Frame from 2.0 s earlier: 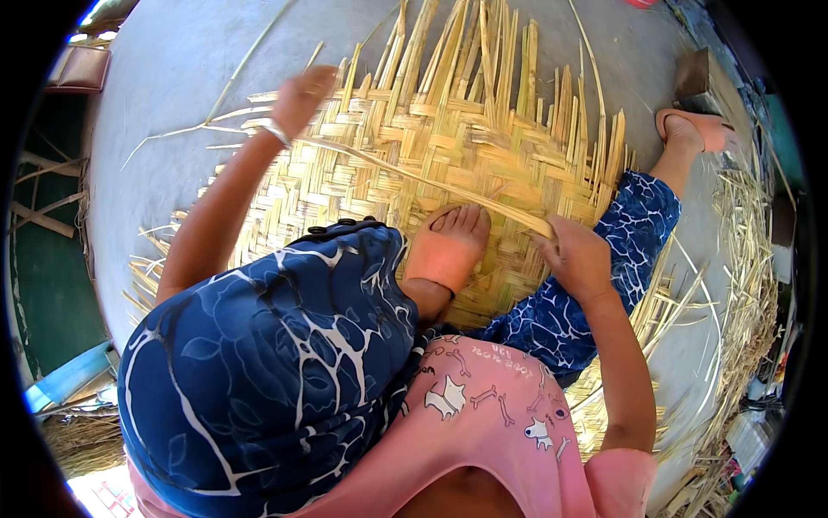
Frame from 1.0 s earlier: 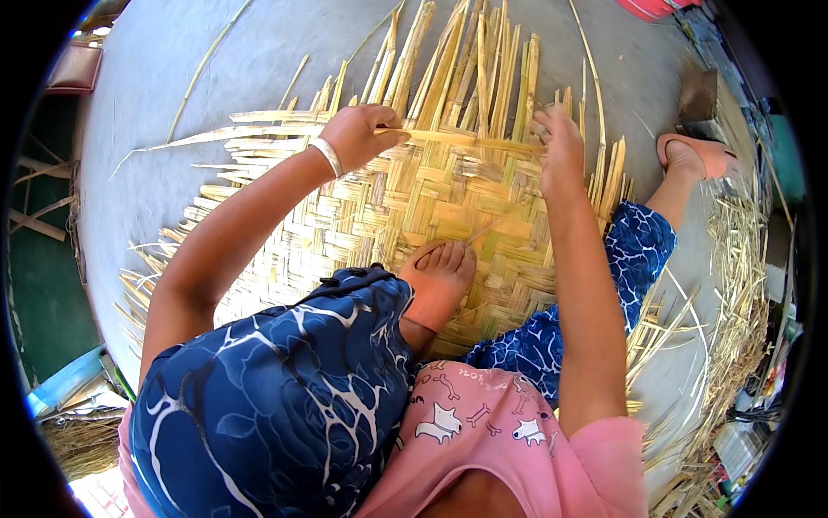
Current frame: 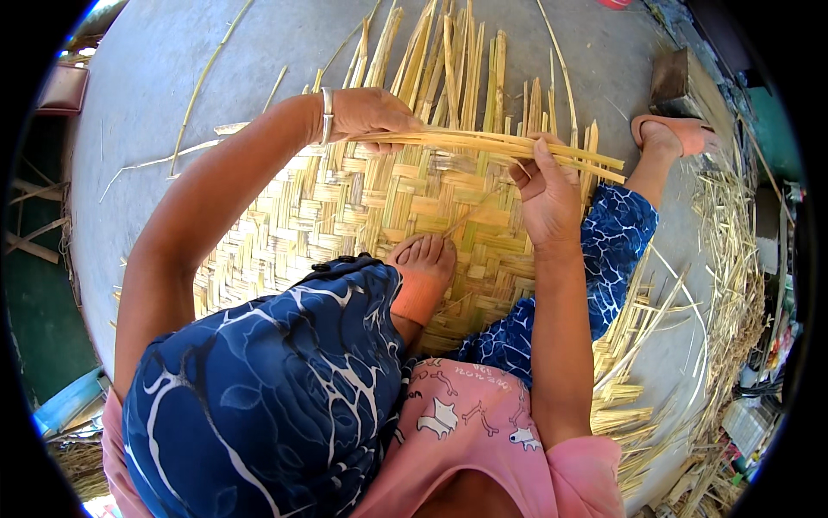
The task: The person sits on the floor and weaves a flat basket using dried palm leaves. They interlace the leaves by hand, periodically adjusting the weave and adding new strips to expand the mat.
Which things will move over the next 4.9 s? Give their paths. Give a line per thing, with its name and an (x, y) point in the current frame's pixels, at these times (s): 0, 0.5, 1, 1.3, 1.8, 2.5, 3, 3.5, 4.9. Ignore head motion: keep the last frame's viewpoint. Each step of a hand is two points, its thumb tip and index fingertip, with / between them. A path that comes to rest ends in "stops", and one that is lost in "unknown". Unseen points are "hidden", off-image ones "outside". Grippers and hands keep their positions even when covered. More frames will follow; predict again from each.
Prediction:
split yellow leaf strip: (466, 140) (477, 149) (433, 107) (390, 73) (380, 61) (358, 53) (359, 51) (357, 51) (359, 39)
left hand: (423, 126)/(411, 145) (444, 145)/(439, 139) (397, 127)/(387, 139) (375, 90)/(371, 96) (370, 88)/(373, 88) (365, 64)/(376, 69) (378, 67)/(385, 76) (393, 63)/(400, 73) (407, 64)/(401, 62)
right hand: (543, 145)/(535, 135) (549, 155)/(542, 148) (507, 83)/(498, 84) (481, 74)/(487, 79) (455, 81)/(467, 84) (467, 91)/(472, 92) (472, 105)/(487, 100) (465, 95)/(472, 77) (462, 78)/(458, 77)

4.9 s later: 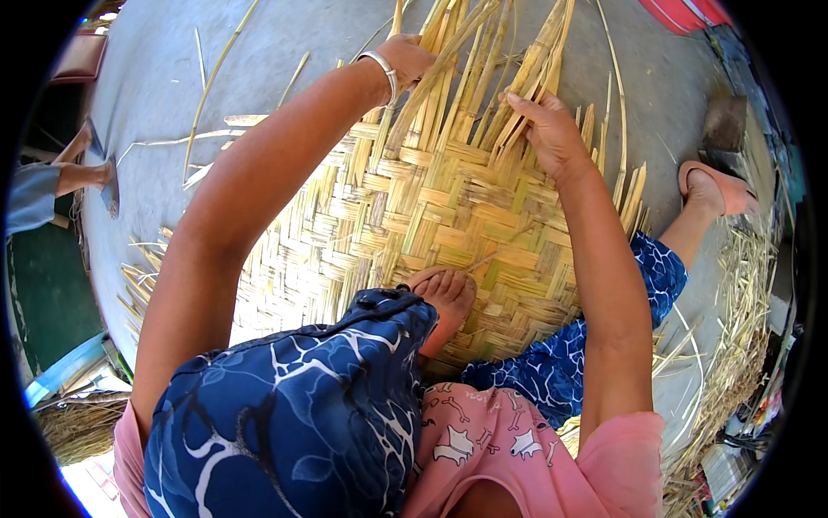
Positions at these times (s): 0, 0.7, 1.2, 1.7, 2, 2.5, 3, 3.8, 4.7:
split yellow leaf strip: (395, 28) (392, 82) (482, 74) (466, 112) (453, 126) (455, 132) (455, 134) (449, 126) (411, 121)
left hand: (448, 65)/(442, 60) (446, 51)/(466, 69) (458, 78)/(462, 79) (392, 94)/(387, 93) (374, 104)/(372, 101) (372, 103)/(369, 107) (366, 103)/(362, 103) (531, 155)/(522, 147) (525, 134)/(510, 136)
right hand: (512, 93)/(506, 89) (516, 22)/(476, 31) (554, 69)/(542, 63) (549, 141)/(548, 144) (524, 152)/(524, 160) (528, 153)/(525, 155) (545, 165)/(542, 165) (608, 145)/(596, 146) (555, 123)/(555, 117)

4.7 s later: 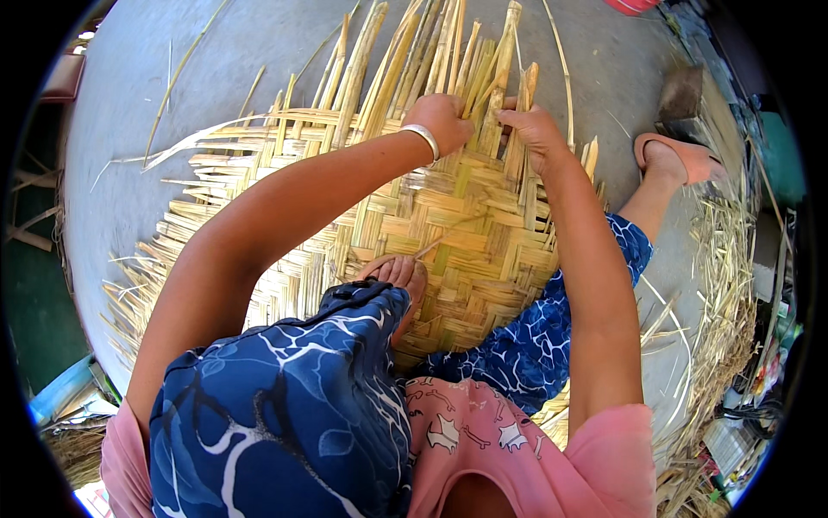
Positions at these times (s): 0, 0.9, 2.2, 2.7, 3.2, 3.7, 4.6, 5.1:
split yellow leaf strip: (356, 122) (364, 124) (320, 114) (255, 116) (258, 151) hidden hidden (281, 161)
left hand: (466, 123)/(452, 126) (463, 153)/(466, 136) (253, 98)/(259, 104) (180, 112)/(188, 107) (242, 131)/(273, 134) (265, 131)/(284, 128) (283, 144)/(292, 151) (275, 151)/(286, 161)
right hand: (495, 109)/(497, 104) (501, 116)/(493, 114) (449, 181)/(463, 150) (457, 164)/(474, 141) (252, 31)/(226, 63) (252, 119)/(237, 137) (307, 108)/(282, 111) (355, 101)/(321, 104)

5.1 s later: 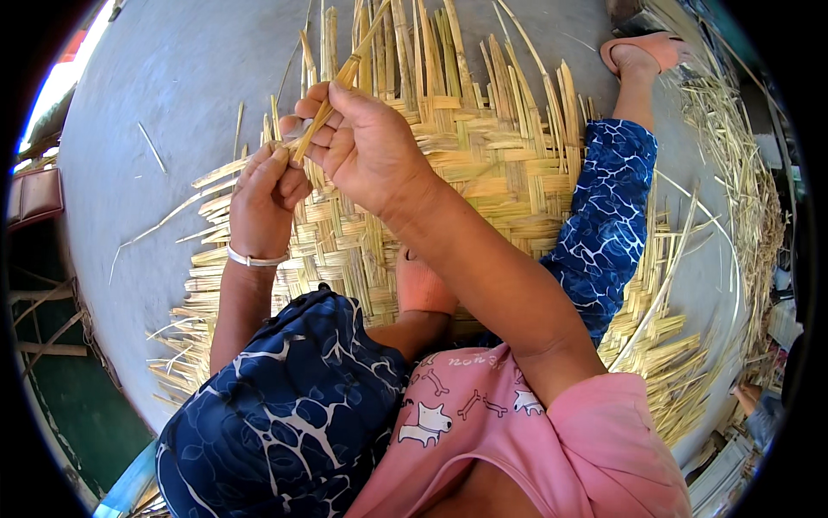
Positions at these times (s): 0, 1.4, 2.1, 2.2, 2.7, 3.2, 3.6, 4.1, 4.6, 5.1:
split yellow leaf strip: (291, 158) (276, 138) (291, 131) (292, 128) (245, 71) (108, 123) (162, 136) (333, 227) (364, 203) (398, 244)
tapered leaf strip piece: hidden hidden (397, 136) (403, 131) (516, 80) (523, 83) (548, 49) (425, 100) (367, 148) outside
left hand: (283, 151)/(296, 156) (275, 143)/(284, 144) (259, 132)/(273, 128) (265, 128)/(277, 125) (216, 74)/(223, 77) (125, 133)/(139, 130) (106, 123)/(148, 100) (208, 149)/(253, 131) (322, 178)/(328, 182) (300, 217)/(312, 252)
right hand: (342, 81)/(313, 92) (327, 93)/(314, 107) (454, 229)/(440, 231) (467, 229)/(453, 231) (563, 245)/(547, 239) (567, 233)/(549, 231) (586, 220)/(570, 203) (530, 310)/(496, 294) (509, 291)/(506, 283) (737, 175)/(727, 158)

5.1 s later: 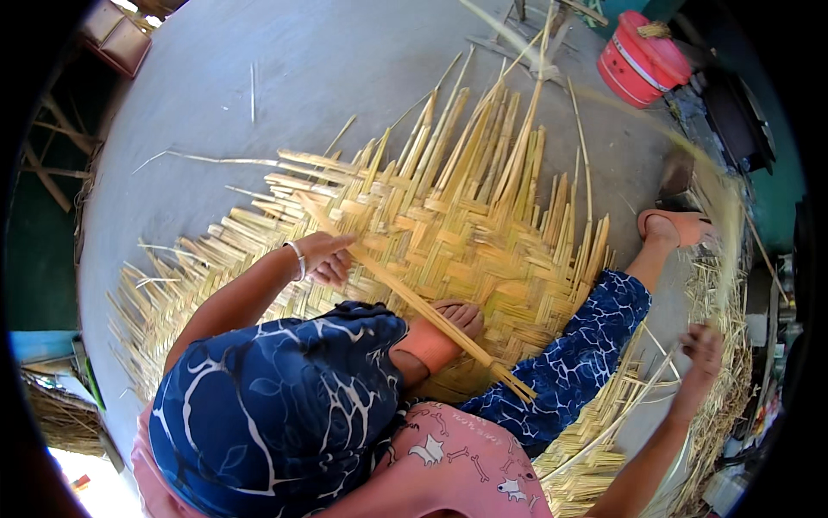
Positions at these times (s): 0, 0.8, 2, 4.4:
split yellow leaf strip: (414, 300) (471, 342) stops
long thin yellow-green strip: hidden (541, 365) (529, 380) (598, 394)
left hand: (354, 234)/(344, 268) (540, 252)/(528, 256) (511, 341)/(515, 328) (541, 393)/(554, 391)
right hand: (708, 335)/(705, 322) (559, 441)/(562, 435) (558, 441)/(560, 438) outside

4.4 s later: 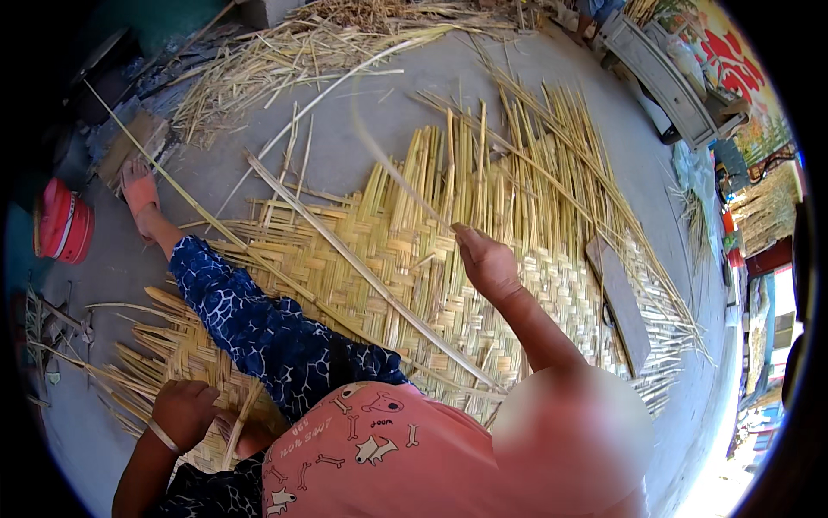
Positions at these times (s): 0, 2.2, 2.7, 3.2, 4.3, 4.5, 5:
split yellow leaf strip: (241, 421) (241, 421) (241, 421) (241, 421) (241, 421) (241, 421) (234, 448)
long wide pale strip: (408, 188) (123, 432) (217, 238) (382, 267) (239, 302) stops
left hand: (218, 415)/(216, 400) (51, 369)/(47, 361) (111, 387)/(104, 377) (203, 320)/(200, 313) (211, 431)/(197, 410) (202, 478)/(193, 465) (265, 463)/(261, 461)

